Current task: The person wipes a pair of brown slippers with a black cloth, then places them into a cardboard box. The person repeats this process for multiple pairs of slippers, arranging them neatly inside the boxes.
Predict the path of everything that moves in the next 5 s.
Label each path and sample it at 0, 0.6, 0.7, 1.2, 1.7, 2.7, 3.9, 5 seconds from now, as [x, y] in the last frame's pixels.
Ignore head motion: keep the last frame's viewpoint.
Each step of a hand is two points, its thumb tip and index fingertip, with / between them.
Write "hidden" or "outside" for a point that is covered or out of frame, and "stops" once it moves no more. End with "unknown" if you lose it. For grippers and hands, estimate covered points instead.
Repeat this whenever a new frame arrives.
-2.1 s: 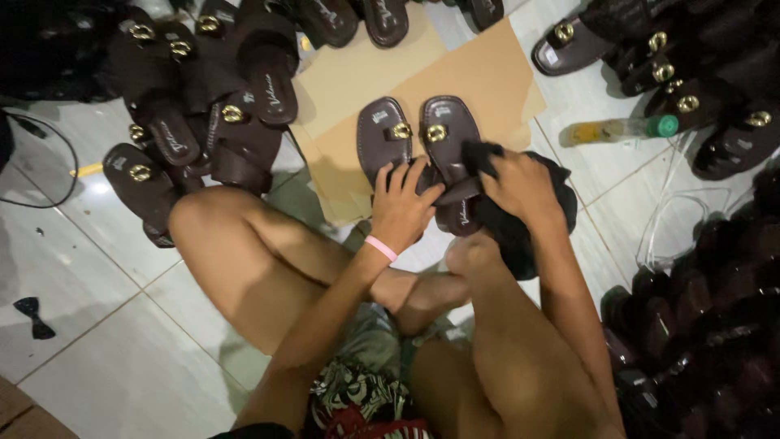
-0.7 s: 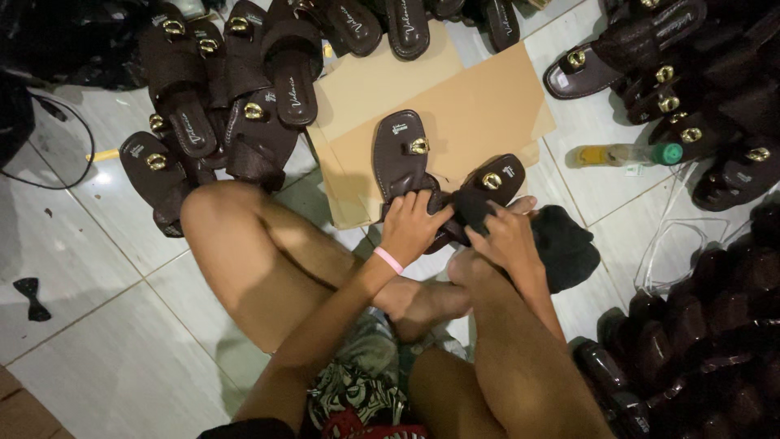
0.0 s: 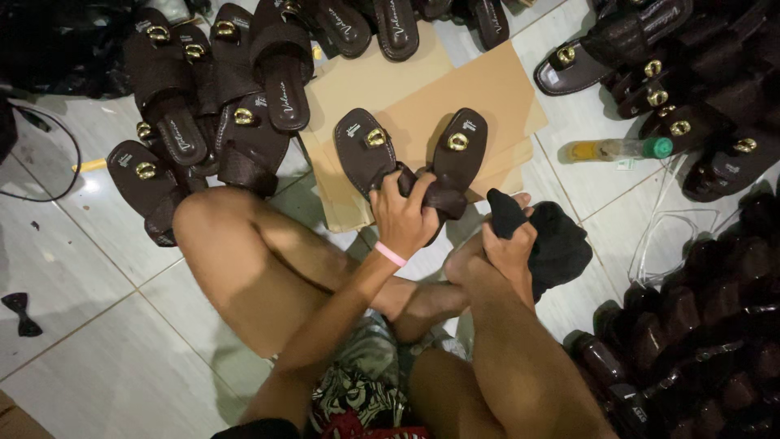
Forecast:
black cloth: [548, 241] [549, 242] [548, 241] [549, 246] [552, 243] [563, 240] [544, 219] [544, 233]
brown slipper with gold ornament: [375, 168] [389, 160] [392, 159] [388, 171] stops
brown slipper with gold ornament: [452, 168] [462, 174] [462, 174] [455, 182] [456, 183] [460, 183] [471, 181] [465, 190]
left hand: [427, 199]/[430, 174] [418, 220]/[419, 156] [411, 218]/[424, 160] [426, 238]/[424, 202] [416, 203]/[429, 178] [420, 207]/[437, 189] [426, 216]/[428, 215] [422, 211]/[439, 189]
right hand: [489, 218]/[494, 195] [482, 216]/[490, 194] [476, 219]/[483, 197] [464, 228]/[474, 219] [473, 216]/[493, 211] [478, 217]/[487, 203] [437, 195]/[440, 178] [547, 224]/[551, 220]

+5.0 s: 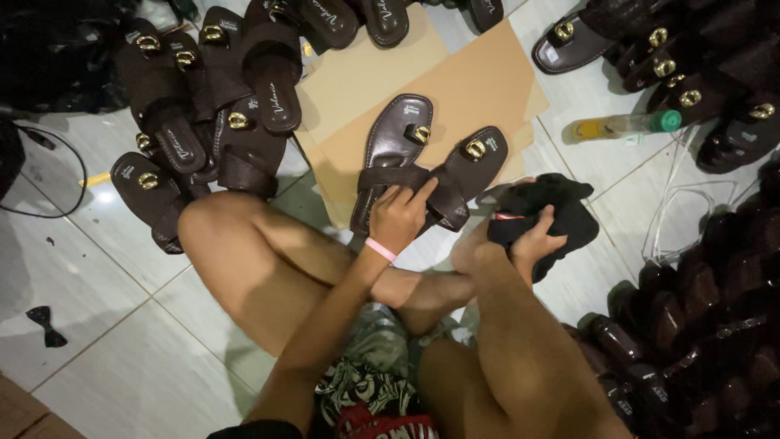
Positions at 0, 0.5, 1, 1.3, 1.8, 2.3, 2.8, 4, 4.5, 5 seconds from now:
black cloth: [548, 216] [544, 219] [542, 215] [539, 215] [541, 219] [547, 219] [559, 247] stops
brown slipper with gold ornament: [390, 162] [393, 164] [363, 161] [353, 158] outside outside stops
brown slipper with gold ornament: [463, 177] [453, 166] [428, 156] [415, 145] outside outside stops
brown cardboard shoe box: [445, 104] [445, 104] [445, 104] [445, 104] [445, 104] [445, 104] [382, 163] [330, 197] [405, 181] [405, 163]
left hand: [420, 201]/[435, 178] [408, 196]/[425, 176] [380, 199]/[397, 184] [372, 194]/[382, 171] [385, 12]/outside [369, 224]/[398, 174] [365, 195]/[397, 184] [350, 204]/[270, 136] [363, 190]/[371, 155] [358, 174]/[374, 167]
right hand: [550, 207]/[554, 203] [555, 200]/[549, 202] [553, 201]/[551, 196] [550, 196]/[549, 190] [550, 193]/[551, 185] [549, 196]/[557, 187] [550, 258]/[573, 262] [446, 181]/[464, 164] [427, 146]/[439, 142] [489, 151]/[493, 143]

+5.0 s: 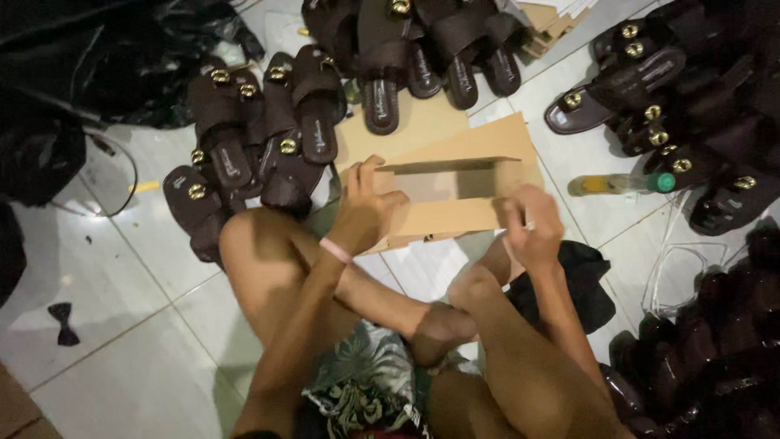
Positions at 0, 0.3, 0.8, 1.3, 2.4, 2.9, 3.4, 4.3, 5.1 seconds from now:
brown slipper with gold ornament: [291, 176] [291, 176] [291, 176] [291, 176] [291, 176] [225, 172] [184, 242] [370, 245] [460, 228]
brown slipper with gold ornament: [199, 211] [199, 211] [199, 211] [199, 211] [199, 211] [210, 237] [164, 268] [333, 275] [327, 336]
brown cardboard shoe box: [448, 199] [448, 198] [454, 203] [442, 191] [430, 180] stops
left hand: [391, 207]/[405, 202] [398, 207]/[408, 200] [419, 205]/[401, 188] [332, 154]/[328, 134] [282, 177]/[262, 130] [241, 203]/[237, 167] [169, 257]/[137, 223] [370, 272]/[336, 236] [366, 294]/[357, 251]
right hand: [509, 197]/[513, 190] [496, 215]/[488, 204] [491, 200]/[512, 169] [507, 219]/[536, 223] [516, 245]/[528, 229] [543, 253]/[548, 243] [563, 271]/[553, 256] [422, 290]/[432, 262] [520, 265]/[531, 240]

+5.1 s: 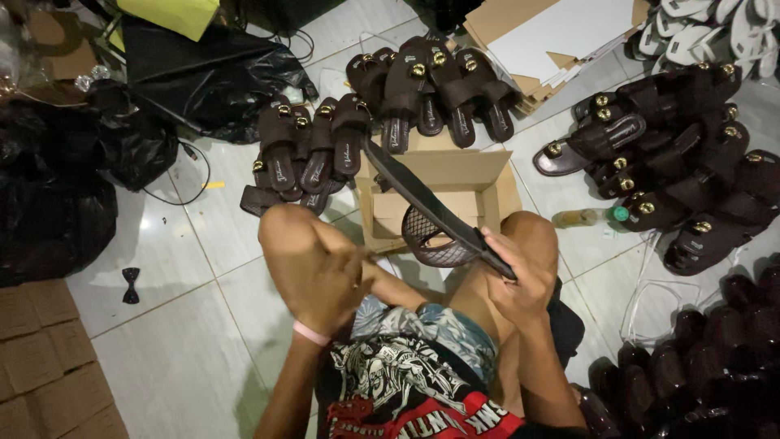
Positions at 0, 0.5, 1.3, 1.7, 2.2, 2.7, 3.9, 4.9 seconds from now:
brown slipper with gold ornament: [439, 213] [428, 221] [450, 226] [446, 224] [457, 194] [409, 209] [395, 209] [395, 209]
brown slipper with gold ornament: [340, 291] [334, 318] [334, 318] [334, 318] [334, 318] [338, 309] [417, 237] [430, 237]
left hand: [371, 281]/[368, 244] [366, 221]/[334, 191] [391, 244]/[379, 227] [384, 238]/[375, 219] [352, 249]/[337, 215] [340, 337]/[315, 318] [369, 275]/[382, 248] [381, 281]/[378, 241]
right hand: [487, 256]/[492, 233] [476, 256]/[484, 243] [549, 211]/[501, 217] [537, 211]/[495, 214] [511, 211]/[512, 181] [454, 218]/[455, 200] [507, 207]/[505, 198] [495, 235]/[511, 205]

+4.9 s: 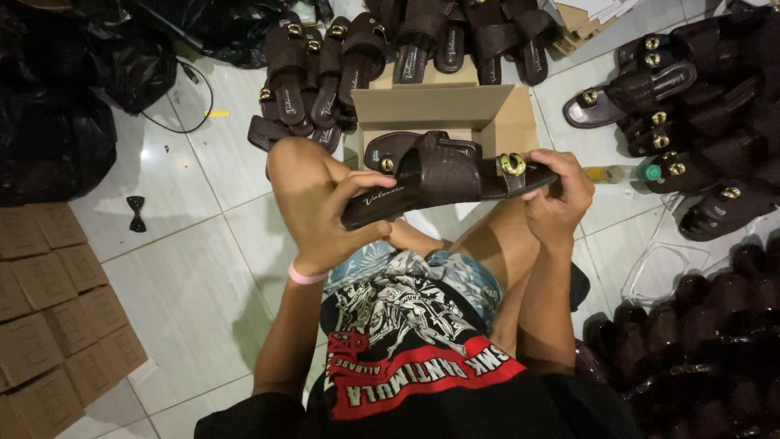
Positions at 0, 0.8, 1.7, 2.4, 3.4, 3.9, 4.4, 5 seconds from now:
brown slipper with gold ornament: [448, 183] [428, 145] [424, 151] [424, 151] [424, 151] hidden hidden hidden
brown cardboard shoe box: [436, 134] [436, 134] [430, 138] [429, 140] [419, 142] [423, 139] stops
left hand: [391, 226]/[390, 184] [385, 166]/[382, 129] [365, 165]/[358, 140] [370, 175]/[366, 147] [383, 172]/[365, 136] [380, 175]/[355, 136] [400, 174]/[406, 165] [388, 174]/[399, 164]
right hand: [516, 187]/[538, 155] [467, 157]/[474, 127] [486, 164]/[481, 146] [483, 173]/[479, 138] [405, 114]/[404, 44] [438, 180]/[417, 155] [457, 175]/[433, 152] [463, 176]/[437, 163]

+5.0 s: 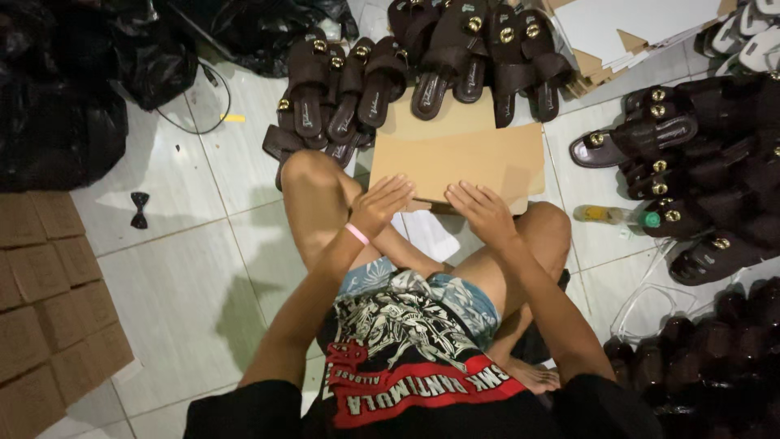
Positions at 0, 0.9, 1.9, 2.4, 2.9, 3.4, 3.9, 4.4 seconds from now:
brown cardboard shoe box: [441, 168] [321, 176] [176, 316] stops
brown cardboard shoe box: hidden [459, 173] [459, 166] [497, 155] [485, 168] [480, 170] [478, 177] [452, 186]
left hand: [399, 198]/[411, 189] [359, 198]/[323, 183] [424, 195]/[442, 189] [415, 249]/[458, 214] [433, 290]/[458, 227] [445, 280]/[467, 216] [444, 271]/[463, 218] [405, 200]/[361, 146]
right hand: [471, 205]/[447, 191] [362, 226]/[372, 168] [421, 240]/[420, 227] [478, 232]/[487, 211] [497, 225]/[488, 218] [505, 211]/[500, 184] [513, 201]/[507, 178] [476, 211]/[499, 197]

